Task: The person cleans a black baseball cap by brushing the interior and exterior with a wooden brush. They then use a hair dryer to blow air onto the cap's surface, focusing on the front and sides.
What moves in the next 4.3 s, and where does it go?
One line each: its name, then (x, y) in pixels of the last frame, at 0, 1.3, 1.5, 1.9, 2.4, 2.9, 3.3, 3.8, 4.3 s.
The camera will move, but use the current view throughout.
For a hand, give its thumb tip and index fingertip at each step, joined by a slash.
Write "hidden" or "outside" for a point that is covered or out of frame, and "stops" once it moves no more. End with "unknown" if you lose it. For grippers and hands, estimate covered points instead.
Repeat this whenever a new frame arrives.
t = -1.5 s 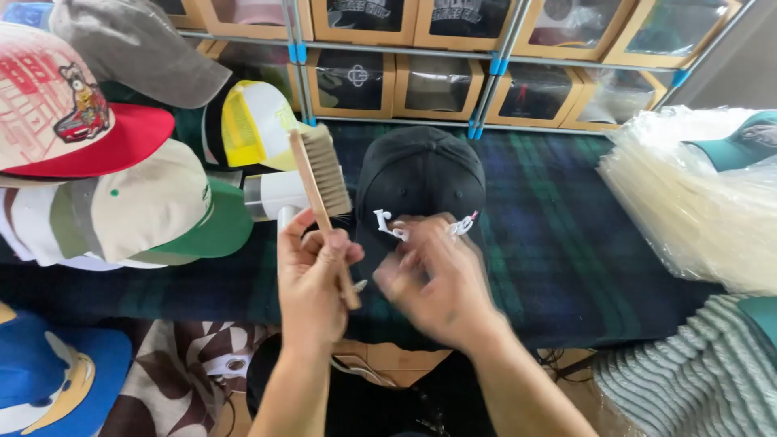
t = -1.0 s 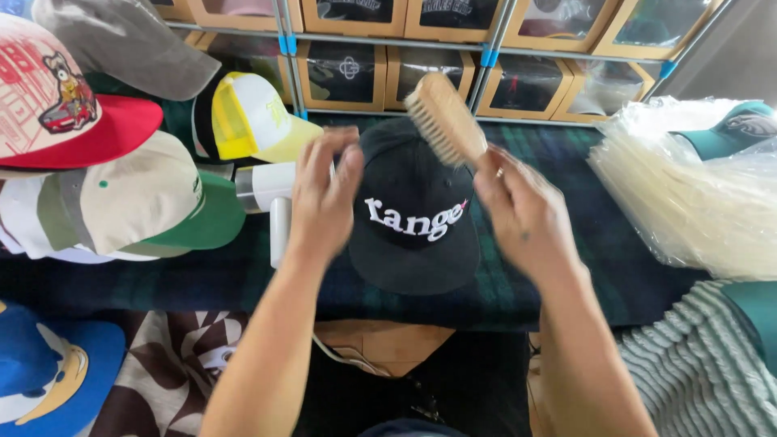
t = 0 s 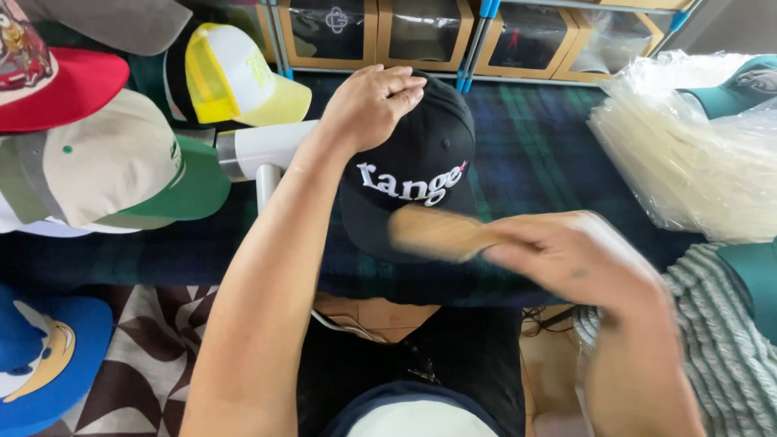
black baseball cap with white lettering: (410, 170) (408, 172) (413, 176) (415, 175) (418, 179) (412, 175) (408, 115) (404, 78) (417, 33)
wooden brush: (459, 237) (499, 167) (461, 114) (520, 146) (526, 189) stops
left hand: (419, 93)/(422, 81) (387, 89)/(389, 74) (387, 89)/(387, 74) (384, 86)/(383, 74) (345, 160)/(333, 161) (350, 169)/(341, 167) (355, 112)/(347, 118) (360, 83)/(349, 92) (354, 59)/(344, 45)
right hand: (490, 250)/(481, 235) (503, 189)/(492, 195) (482, 146)/(480, 138) (520, 170)/(530, 161) (497, 167)/(488, 165) (469, 164)/(454, 164) (469, 119)/(456, 128) (449, 81)/(436, 94) (474, 58)/(472, 64)

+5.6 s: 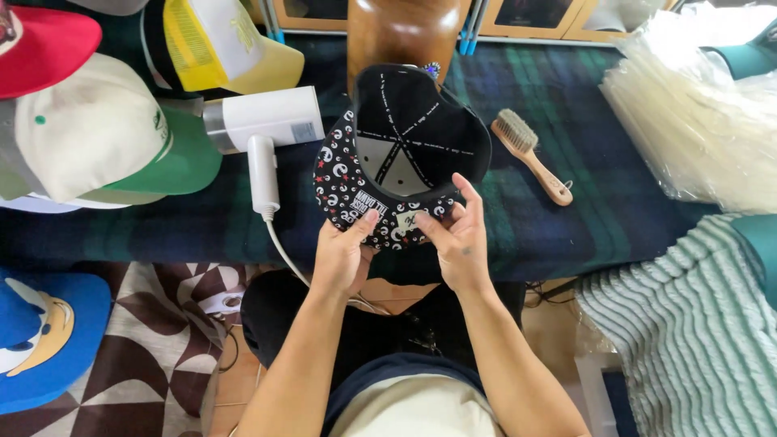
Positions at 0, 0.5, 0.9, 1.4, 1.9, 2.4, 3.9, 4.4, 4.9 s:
black baseball cap with white lettering: (401, 155) (396, 156) (406, 152) (437, 160) (424, 149) (427, 165) (439, 137) (419, 154) (412, 150)
wooden brush: (531, 155) (531, 155) (531, 155) (530, 160) (530, 111) (454, 137) (362, 184) (422, 102) (401, 96)
left hand: (375, 203)/(364, 194) (374, 206)/(362, 197) (364, 207)/(358, 191) (365, 116)/(361, 105) (393, 192)/(364, 139) (403, 214)/(368, 181) (397, 201)/(390, 173) (394, 193)/(376, 172) (394, 191)/(375, 166)
right hand: (416, 217)/(455, 176) (426, 211)/(456, 175) (439, 202)/(479, 150) (537, 185)/(541, 159) (533, 160)/(545, 141) (464, 172)/(474, 166) (408, 198)/(407, 179) (445, 131)/(448, 107) (429, 133)/(424, 97)

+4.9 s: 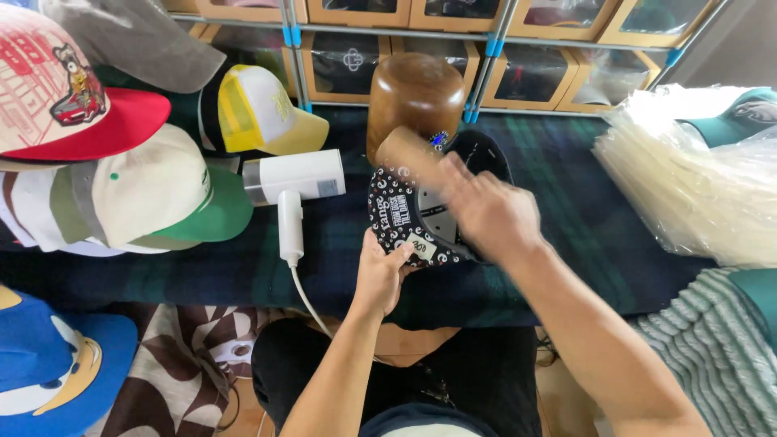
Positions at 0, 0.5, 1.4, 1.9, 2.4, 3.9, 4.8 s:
black baseball cap with white lettering: (427, 206) (451, 181) (430, 201) (426, 214) (427, 202) (412, 191) (420, 179)
wooden brush: (422, 164) (391, 196) (444, 152) (417, 179) (438, 168) (433, 255) (483, 216)
left hand: (411, 243)/(394, 220) (414, 241)/(397, 220) (413, 239)/(394, 223) (418, 249)/(398, 230) (376, 190)/(382, 181) (368, 219)/(375, 215) (387, 231)/(379, 216)
right hand: (444, 193)/(440, 163) (429, 216)/(416, 190) (466, 183)/(462, 163) (445, 199)/(440, 180) (452, 198)/(455, 168) (451, 284)/(455, 266) (500, 251)/(499, 237)

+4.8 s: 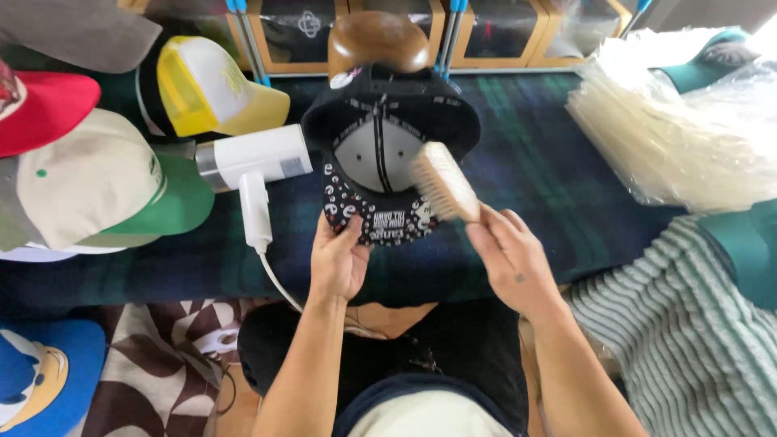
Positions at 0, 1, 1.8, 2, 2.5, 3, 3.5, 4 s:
black baseball cap with white lettering: (386, 155) (387, 178) (417, 201) (411, 201) (431, 193) (416, 194) (397, 181) (413, 193)
wooden brush: (454, 191) (407, 204) (445, 189) (433, 224) (418, 210) (466, 193) (450, 207) (468, 193)
left hand: (356, 213)/(347, 198) (364, 231)/(355, 213) (371, 246)/(354, 222) (366, 247)/(355, 220) (379, 226)/(380, 185) (372, 193)/(382, 153) (357, 218)/(319, 186) (361, 222)/(358, 214)
right hand: (475, 225)/(473, 210) (429, 207)/(422, 195) (466, 220)/(453, 200) (460, 235)/(453, 225) (426, 230)/(423, 220) (482, 221)/(473, 198) (472, 227)/(465, 209) (482, 222)/(476, 199)

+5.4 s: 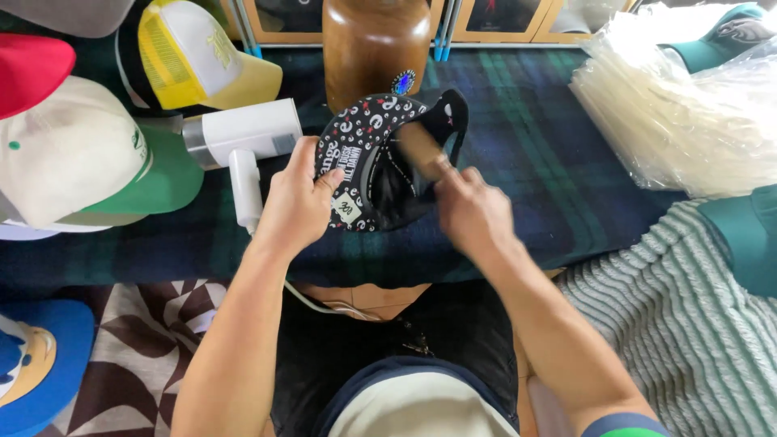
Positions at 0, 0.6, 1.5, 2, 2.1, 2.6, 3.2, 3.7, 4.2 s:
black baseball cap with white lettering: (386, 163) (393, 162) (396, 164) (413, 146) (417, 117) (447, 150) (439, 149) (419, 139) (453, 141)
wooden brush: (427, 154) (449, 170) (426, 195) (448, 181) (430, 210) (450, 178) (430, 186) (404, 212) (446, 181)
left hand: (339, 170)/(331, 148) (339, 166)/(329, 137) (341, 169)/(331, 133) (376, 160)/(367, 144) (380, 126)/(385, 119) (445, 127)/(439, 119) (426, 122)/(430, 112) (411, 88)/(408, 88) (456, 102)/(453, 88)
right hand: (442, 185)/(438, 165) (470, 198)/(458, 174) (447, 214)/(439, 207) (467, 205)/(463, 185) (454, 222)/(433, 210) (473, 209)/(457, 182) (450, 211)/(437, 194) (433, 236)/(413, 220) (465, 207)/(459, 199)

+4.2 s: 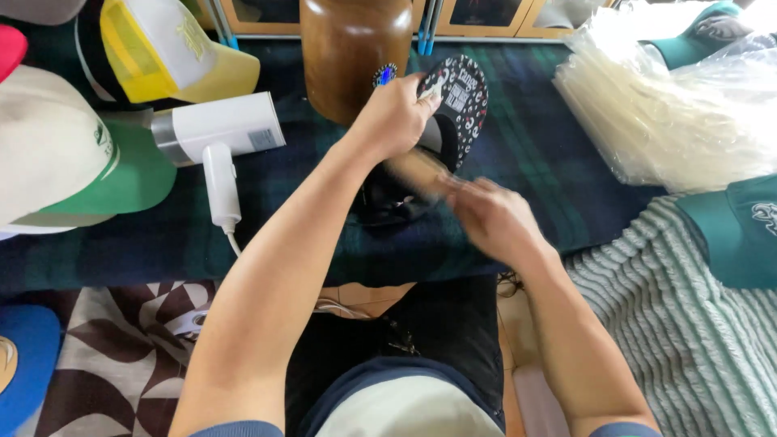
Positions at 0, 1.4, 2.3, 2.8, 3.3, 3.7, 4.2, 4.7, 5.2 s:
black baseball cap with white lettering: (435, 136) (442, 134) (434, 146) (444, 137) (346, 133) (356, 192) (371, 194) (382, 184) (400, 190)
wooden brush: (427, 177) (397, 211) (383, 240) (419, 188) (446, 167) (429, 179) (369, 190) (373, 210) (439, 168)
left hand: (437, 96)/(435, 82) (429, 96)/(429, 84) (427, 103)/(427, 93) (418, 114)/(420, 105) (349, 202)/(291, 196) (313, 237)/(251, 211) (348, 254)/(348, 243) (358, 249)/(346, 245) (357, 242)/(342, 231)
right hand: (447, 203)/(441, 196) (421, 237)/(410, 226) (407, 256)/(387, 236) (431, 213)/(428, 200) (465, 204)/(467, 177) (446, 211)/(445, 188) (405, 219)/(389, 195) (396, 230)/(400, 225) (459, 191)/(455, 184)

